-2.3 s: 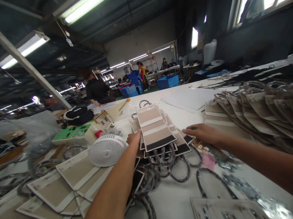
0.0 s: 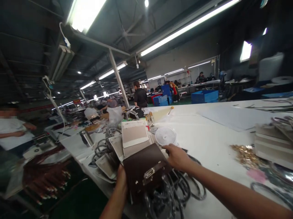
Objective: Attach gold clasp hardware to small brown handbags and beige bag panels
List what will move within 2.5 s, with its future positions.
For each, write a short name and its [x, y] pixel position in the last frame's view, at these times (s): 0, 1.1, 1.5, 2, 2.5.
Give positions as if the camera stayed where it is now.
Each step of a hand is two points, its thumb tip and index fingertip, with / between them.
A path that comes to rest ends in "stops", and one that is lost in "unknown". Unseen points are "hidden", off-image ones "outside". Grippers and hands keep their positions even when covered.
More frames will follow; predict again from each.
left hand: [131, 159]/[130, 160] [134, 171]/[131, 170] [136, 173]/[132, 172] stops
right hand: [163, 162]/[161, 152] [170, 134]/[171, 127] [171, 133]/[169, 127] stops

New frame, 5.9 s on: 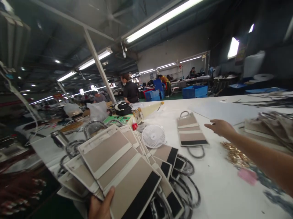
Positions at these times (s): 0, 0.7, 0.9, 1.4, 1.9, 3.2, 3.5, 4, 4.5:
stack of beige bag panels with handles: [120, 170] [126, 155] stops
brown handbag panel with beige lining: hidden [121, 185] [113, 195] outside hidden outside outside outside outside
left hand: [114, 184]/[108, 183] [84, 205]/[67, 194] [69, 192]/[60, 181] outside unknown

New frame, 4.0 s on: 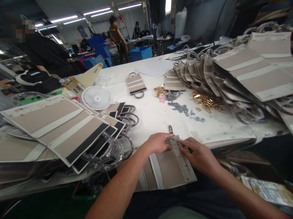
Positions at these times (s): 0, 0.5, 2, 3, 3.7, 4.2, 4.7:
brown handbag panel with beige lining: [158, 169] [152, 168] [147, 170] [147, 169] hidden hidden [141, 176]
left hand: [170, 148]/[175, 135] [169, 151]/[172, 142] [175, 154]/[171, 141] [178, 154]/[171, 140] unknown
right hand: [182, 148]/[177, 143] [180, 144]/[176, 139] [202, 123]/[204, 118] [182, 152]/[179, 145] unknown

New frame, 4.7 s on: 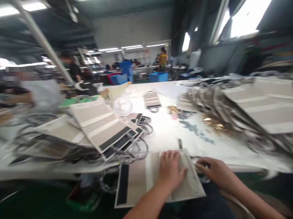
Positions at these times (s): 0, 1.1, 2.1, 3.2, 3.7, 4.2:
brown handbag panel with beige lining: [156, 178] [160, 174] [161, 174] stops
small silver metal plate: hidden [204, 153] [194, 169] hidden hidden [195, 169]

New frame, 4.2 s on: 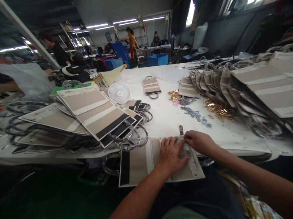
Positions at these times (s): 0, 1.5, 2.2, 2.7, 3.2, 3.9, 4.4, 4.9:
brown handbag panel with beige lining: [158, 161] [159, 162] [159, 162] [158, 158] [160, 160] [160, 157] [161, 155] [160, 159]
hand tool with wrapped grip: hidden [178, 131] [189, 130] [190, 130] [192, 130] [205, 142] [204, 143] [185, 146]
left hand: [190, 158]/[185, 140] [191, 157]/[181, 139] [191, 157]/[182, 139] [192, 156]/[183, 139] [203, 186]/[194, 157] [193, 176]/[194, 156] [191, 175]/[193, 156] [191, 177]/[192, 158]
right hand: [187, 139]/[185, 140] [169, 129]/[178, 137] [183, 126]/[189, 135] [188, 125]/[193, 133] [184, 125]/[189, 134] [203, 130]/[206, 138] [204, 130]/[207, 140] [175, 140]/[184, 148]

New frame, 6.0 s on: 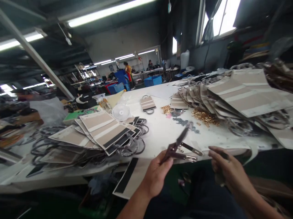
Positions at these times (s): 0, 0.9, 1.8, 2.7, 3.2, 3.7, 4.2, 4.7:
brown handbag panel with beige lining: [153, 170] [170, 192] [181, 195] [172, 184] [178, 172] [182, 165] [181, 160] [181, 158]
hand tool with wrapped grip: [222, 167] hidden [231, 190] hidden hidden hidden hidden [177, 132]
right hand: [212, 151]/[211, 150] [186, 138]/[177, 140] [207, 182]/[215, 194] [181, 160]/[182, 162] unknown

